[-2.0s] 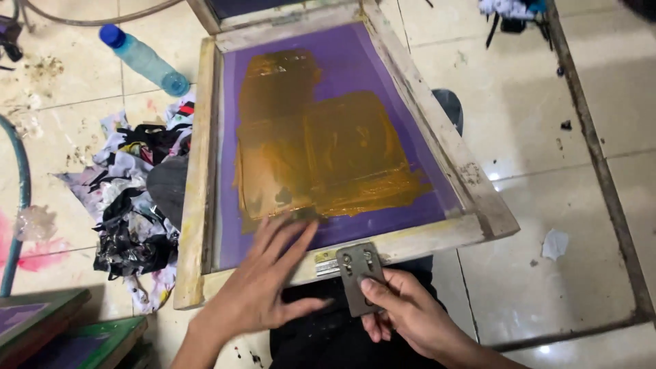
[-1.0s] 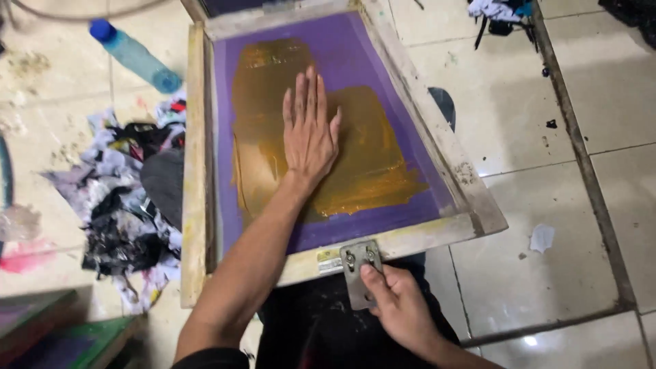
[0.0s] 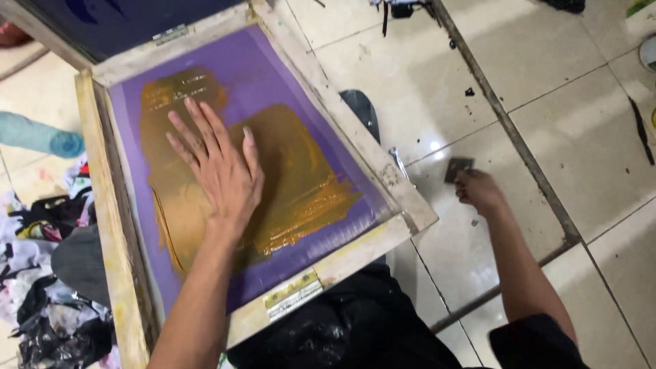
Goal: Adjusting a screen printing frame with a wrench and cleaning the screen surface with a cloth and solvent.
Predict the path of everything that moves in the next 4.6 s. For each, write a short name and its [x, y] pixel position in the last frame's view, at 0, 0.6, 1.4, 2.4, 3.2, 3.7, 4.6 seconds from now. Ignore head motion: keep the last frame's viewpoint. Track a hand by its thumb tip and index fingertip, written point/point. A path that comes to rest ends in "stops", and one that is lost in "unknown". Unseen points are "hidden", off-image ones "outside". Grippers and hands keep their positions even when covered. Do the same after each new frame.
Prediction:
wooden screen frame with purple mesh and ochre ink: [241, 169] [239, 170] [248, 158] [215, 142] [224, 124] [231, 135] [246, 151]
slotted metal plate: [459, 170] [431, 107] [429, 93] stops
left hand: [247, 133]/[202, 105] [248, 144]/[203, 115] [110, 183]/[127, 200] [4, 204]/[54, 187] outside/[45, 144] [6, 160]/[55, 150] [134, 53]/[86, 31]
right hand: [462, 174]/[457, 179] [438, 110]/[439, 112] [308, 59]/[315, 69] [295, 7]/[308, 7] [329, 17]/[316, 16] [314, 43]/[321, 33] [309, 70]/[322, 51]

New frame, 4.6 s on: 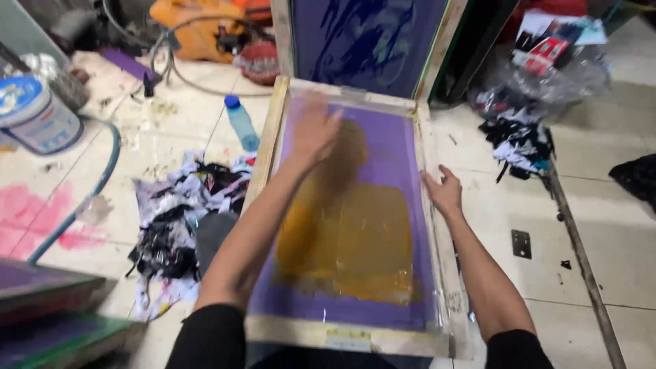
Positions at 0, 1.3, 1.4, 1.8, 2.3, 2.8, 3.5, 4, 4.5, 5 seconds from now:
wooden screen frame with purple mesh and ochre ink: [348, 205] [361, 186] [361, 187] [355, 191] [357, 203] [357, 212] [361, 210] [359, 212] [370, 203] [358, 203]
clear tape strip: hidden hidden hidden hidden hidden hidden [436, 207] [499, 290] [523, 286] [445, 252]
left hand: [346, 115]/[331, 97] [292, 131]/[278, 117] [287, 136]/[274, 127] [278, 124]/[270, 119] [285, 137]/[279, 127] [313, 161]/[305, 150] [354, 173]/[344, 157] [355, 172]/[349, 157] [457, 301]/[486, 266] [427, 280]/[431, 290]
right hand: [427, 175]/[442, 168] [453, 150]/[456, 148] [456, 152]/[457, 151] [441, 162]/[445, 159] [427, 168]/[431, 167] [422, 175]/[427, 178] [437, 205]/[438, 204] [525, 302]/[529, 296] outside [481, 182]/[485, 170]

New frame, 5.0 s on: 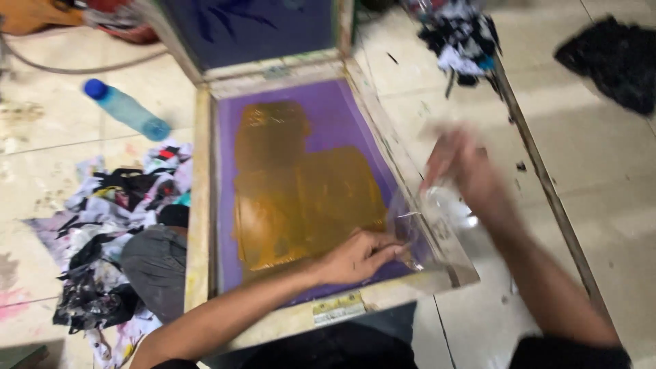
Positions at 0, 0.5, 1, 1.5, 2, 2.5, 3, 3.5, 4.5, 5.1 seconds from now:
clear tape strip: [412, 220] [403, 249] [351, 249] [441, 208] [406, 259] [397, 256] [329, 283] [233, 247] [279, 149] [345, 123]
left hand: [399, 250]/[405, 256] [303, 119]/[290, 89] [313, 128]/[297, 104] [303, 152]/[291, 124] [300, 147]/[279, 119] [294, 149]/[273, 122] [291, 151]/[268, 125] [258, 142]/[237, 122] [165, 143]/[179, 128] [306, 126]/[332, 109]
right hand: [438, 130]/[440, 111] [408, 252]/[405, 246] [353, 255]/[355, 231] [414, 227]/[430, 225] [389, 266]/[411, 275] [402, 259]/[399, 260] [336, 285]/[320, 280] [226, 263]/[228, 258] [364, 156]/[346, 139] [361, 131]/[365, 117]

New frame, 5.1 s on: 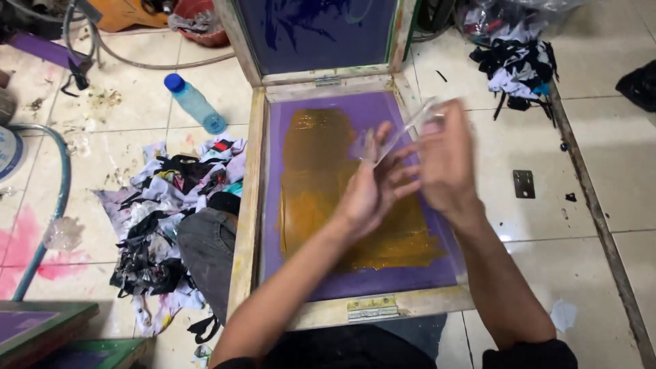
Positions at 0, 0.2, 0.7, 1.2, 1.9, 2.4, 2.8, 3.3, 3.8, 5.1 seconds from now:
clear tape strip: [400, 133] [393, 139] [381, 148] [388, 149] [384, 101] [516, 40] hidden hidden hidden hidden
left hand: [365, 132]/[387, 120] [375, 129]/[385, 112] [359, 127]/[399, 123] [395, 119]/[402, 149] [397, 90]/[389, 93] [389, 151]/[370, 82] [267, 81]/[273, 78] [262, 106]/[265, 103] [341, 145]/[330, 119] [260, 152]/[245, 137]
right hand: [415, 142]/[420, 130] [397, 141]/[401, 134] [385, 155]/[391, 146] [395, 166]/[380, 154] [401, 163]/[402, 54] [514, 42]/[500, 48] [605, 95]/[587, 99] [550, 116]/[561, 109] [501, 134]/[506, 130] [263, 115]/[252, 102]

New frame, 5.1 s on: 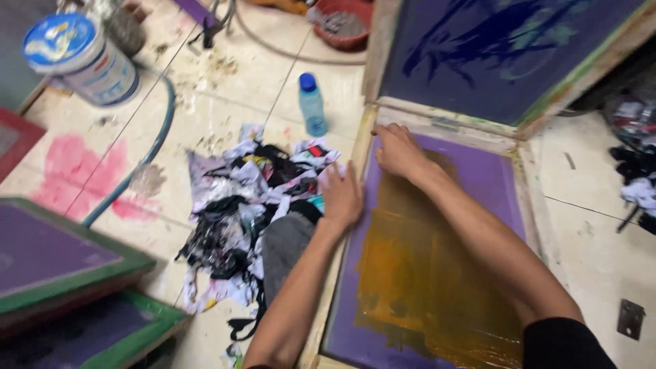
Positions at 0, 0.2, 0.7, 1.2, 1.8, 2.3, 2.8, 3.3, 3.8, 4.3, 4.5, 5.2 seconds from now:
wooden screen frame with purple mesh and ochre ink: [436, 256] [439, 244] [438, 238] [433, 246] [438, 262] [438, 262] [438, 262] [438, 262] [438, 262] [438, 262] [438, 262] [440, 246]
white cloth with red stains: hidden [302, 182] [306, 182] [294, 171] [315, 132] [321, 141] [367, 125] [473, 91] [434, 127] [472, 128] [443, 145] [542, 316]
black fabric strip: hidden hidden hidden hidden [264, 128] [256, 135] [250, 140] hidden hidden hidden hidden hidden
left hand: [361, 185]/[350, 163] [370, 192]/[358, 172] [373, 205]/[367, 181] [376, 194]/[363, 177] [246, 131]/[263, 105] [282, 114]/[307, 112] [168, 140]/[186, 135] [209, 170]/[200, 202] [409, 124]/[419, 113] [397, 148]/[394, 129] [415, 158]/[413, 135] [374, 180]/[367, 169]
right hand: [379, 149]/[372, 131] [339, 155]/[332, 142] [325, 173]/[320, 166] [305, 134]/[306, 139] [351, 69]/[355, 56] [345, 152]/[325, 132] [405, 108]/[399, 87] [509, 64]/[481, 72] [436, 140]/[427, 98] [494, 119]/[505, 98] [459, 161]/[461, 120] [543, 319]/[548, 291]

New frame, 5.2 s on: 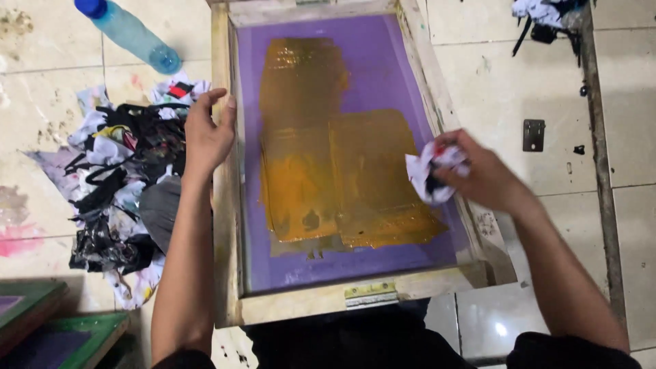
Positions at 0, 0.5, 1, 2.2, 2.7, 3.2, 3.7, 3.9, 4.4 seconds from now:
white cloth with red stains: [435, 171] [421, 193] [416, 188] [431, 215] [317, 261] [402, 172] [395, 219] [393, 215] [387, 228]
blue-capped plastic bottle: [128, 34] [128, 34] [128, 34] [128, 34] [128, 34] [128, 34] [137, 37] [105, 11] [361, 85]
left hand: [232, 100]/[223, 90] [220, 103]/[223, 115] [314, 66]/[297, 36] [322, 79]/[296, 53] [284, 78]/[258, 50] [139, 45]/[57, 63] [156, 33]/[120, 31] [134, 6]/[82, 22] [384, 147]/[350, 68]
right hand: [434, 175]/[435, 146] [423, 215]/[408, 188] [418, 210]/[401, 187] [439, 228]/[431, 204] [323, 262]/[310, 243] [404, 168]/[407, 158] [394, 260]/[386, 222] [399, 226]/[409, 189] [386, 150]/[397, 63]

